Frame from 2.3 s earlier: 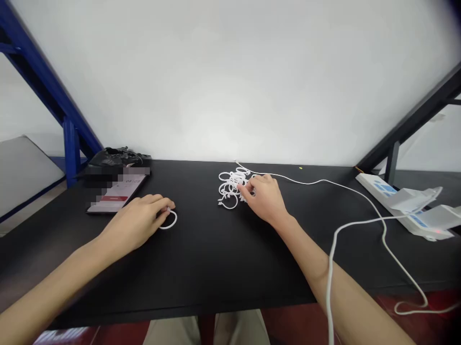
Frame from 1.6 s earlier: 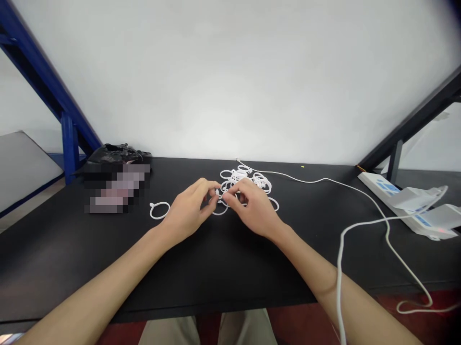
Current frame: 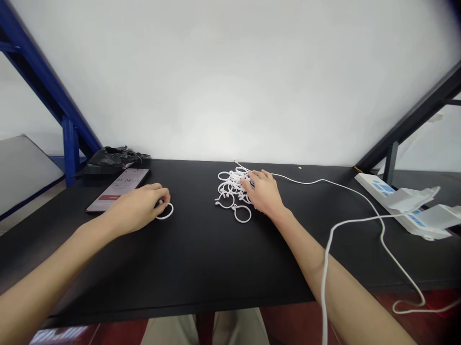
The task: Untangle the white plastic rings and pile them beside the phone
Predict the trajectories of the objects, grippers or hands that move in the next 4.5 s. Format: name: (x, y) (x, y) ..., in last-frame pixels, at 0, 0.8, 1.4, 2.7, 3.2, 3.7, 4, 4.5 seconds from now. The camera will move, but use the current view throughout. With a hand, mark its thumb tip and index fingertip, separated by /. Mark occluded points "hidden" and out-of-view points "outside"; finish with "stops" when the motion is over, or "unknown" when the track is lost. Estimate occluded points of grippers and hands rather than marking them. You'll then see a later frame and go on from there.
white plastic ring: hidden (209, 202) (211, 219) hidden hidden hidden hidden hidden
right hand: (243, 179)/(248, 173) (217, 193)/(218, 201) (214, 200)/(232, 223) (233, 193)/(239, 188) (234, 190)/(244, 196) (242, 182)/(245, 187) (248, 180)/(249, 182) (242, 183)/(243, 178)

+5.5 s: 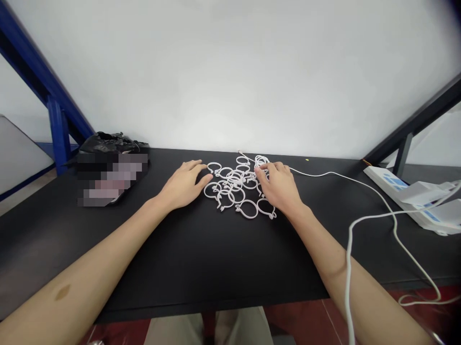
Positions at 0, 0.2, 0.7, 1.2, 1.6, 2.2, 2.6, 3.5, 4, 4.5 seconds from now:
white plastic ring: hidden hidden hidden hidden hidden hidden hidden (223, 183) (222, 183) (183, 168)
left hand: (212, 175)/(208, 168) (202, 176)/(196, 168) (200, 178)/(196, 169) (199, 179)/(204, 178) (217, 195)/(211, 198) (222, 184)/(222, 183) (224, 183)/(226, 180) (229, 187)/(230, 169) (229, 191)/(230, 176) (188, 169)/(183, 157)
right hand: (257, 169)/(261, 168) (249, 174)/(251, 173) (237, 183)/(238, 183) (236, 186)/(237, 185) (235, 188)/(236, 187) (230, 189)/(228, 181) (232, 185)/(230, 181) (236, 184)/(230, 180) (238, 183)/(233, 183) (228, 201)/(223, 195)

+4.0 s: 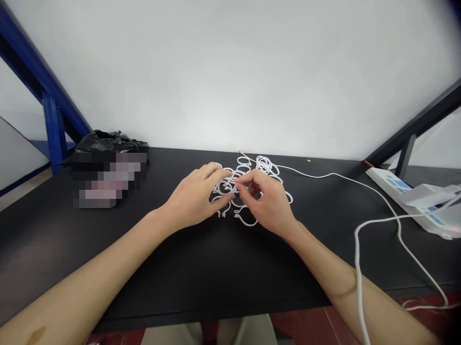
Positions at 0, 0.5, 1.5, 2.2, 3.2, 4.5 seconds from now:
white plastic ring: (226, 185) (184, 167) (161, 170) stops
white plastic ring: hidden hidden (224, 182) (213, 170) (169, 164) (169, 164)
left hand: (232, 192)/(232, 176) (188, 169)/(184, 156) (232, 192)/(232, 174) (216, 178)/(215, 164) (223, 191)/(227, 169) (230, 184)/(229, 185)
right hand: (241, 184)/(236, 183) (231, 202)/(225, 196) (239, 183)/(234, 174) (237, 186)/(233, 172) (231, 189)/(223, 186) (242, 180)/(238, 178)

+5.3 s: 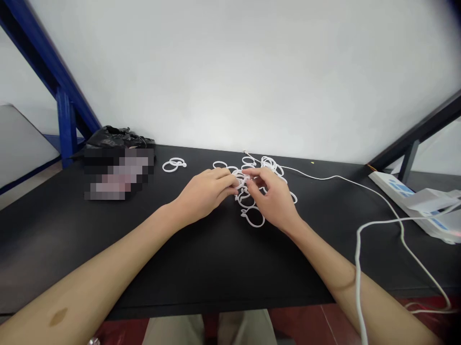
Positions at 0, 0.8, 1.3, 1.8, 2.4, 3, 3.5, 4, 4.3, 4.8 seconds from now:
white plastic ring: hidden (235, 186) (234, 186) (229, 180) (161, 172) stops
white plastic ring: hidden hidden hidden hidden hidden (235, 192) (231, 191) (232, 188) (206, 169) (190, 171)
left hand: (235, 189)/(235, 191) (238, 194)/(238, 180) (236, 196)/(237, 180) (229, 186)/(230, 172) (217, 183)/(226, 171) (239, 197)/(241, 189) (240, 198)/(238, 183) (239, 195)/(238, 182) (212, 172)/(207, 163) (195, 172)/(191, 161)
right hand: (248, 181)/(242, 175) (247, 186)/(241, 182) (246, 185)/(239, 182) (246, 183)/(240, 174) (245, 194)/(235, 195) (248, 184)/(236, 187) (245, 188)/(237, 180) (245, 186)/(240, 185) (242, 185)/(241, 172) (236, 179)/(228, 174)

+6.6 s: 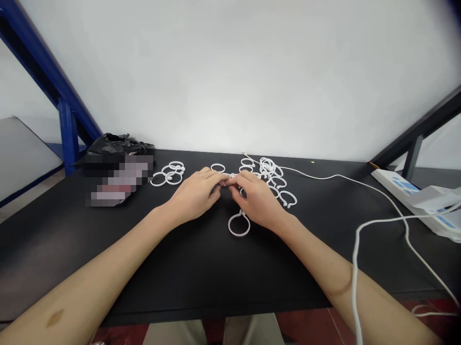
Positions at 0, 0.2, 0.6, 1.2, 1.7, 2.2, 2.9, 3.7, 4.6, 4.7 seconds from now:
white plastic ring: (239, 224) (239, 224) (244, 224) (229, 181) (226, 182) (196, 168) hidden hidden hidden hidden
white plastic ring: (225, 181) (225, 180) (225, 180) hidden hidden (225, 178) (224, 177) (223, 181) (181, 162) (180, 162)
left hand: (217, 187)/(228, 184) (227, 196)/(229, 197) (243, 235)/(241, 235) (221, 189)/(224, 191) (230, 192)/(228, 177) (201, 174)/(199, 164) (220, 176)/(222, 171) (230, 191)/(227, 177) (187, 163)/(180, 155) (185, 164)/(178, 155)
right hand: (232, 187)/(225, 187) (235, 186)/(230, 186) (237, 184)/(233, 185) (239, 178)/(232, 174) (238, 181)/(230, 179) (230, 189)/(222, 180) (229, 187)/(218, 186) (234, 181)/(231, 180) (235, 189)/(234, 182) (236, 189)/(235, 183)

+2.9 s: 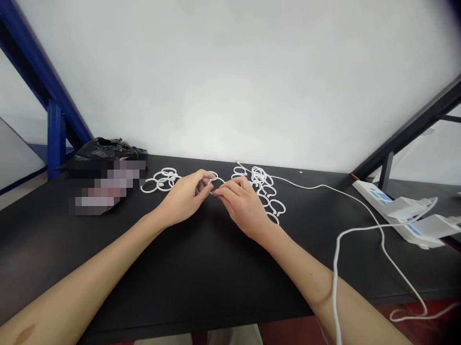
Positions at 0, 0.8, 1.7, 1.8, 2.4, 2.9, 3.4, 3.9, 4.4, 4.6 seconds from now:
white plastic ring: (218, 186) (216, 190) (175, 169) (174, 169) (182, 174) (182, 174) (182, 174) (182, 174) hidden hidden
white plastic ring: hidden hidden (229, 191) (228, 191) (225, 195) (215, 193) (216, 191) (215, 193) (192, 177) (180, 168)
left hand: (214, 185)/(216, 180) (223, 200)/(220, 185) (181, 171)/(174, 162) (178, 171)/(172, 162) (184, 175)/(180, 163) (220, 202)/(221, 183) (220, 198)/(217, 185) (219, 202)/(220, 188) (194, 182)/(196, 166) (183, 176)/(182, 162)
right hand: (221, 196)/(211, 195) (227, 190)/(224, 189) (228, 197)/(226, 190) (228, 198)/(227, 191) (230, 198)/(226, 199) (225, 196)/(219, 197) (228, 191)/(222, 188) (230, 192)/(222, 194) (228, 192)/(226, 186) (223, 190)/(208, 183)

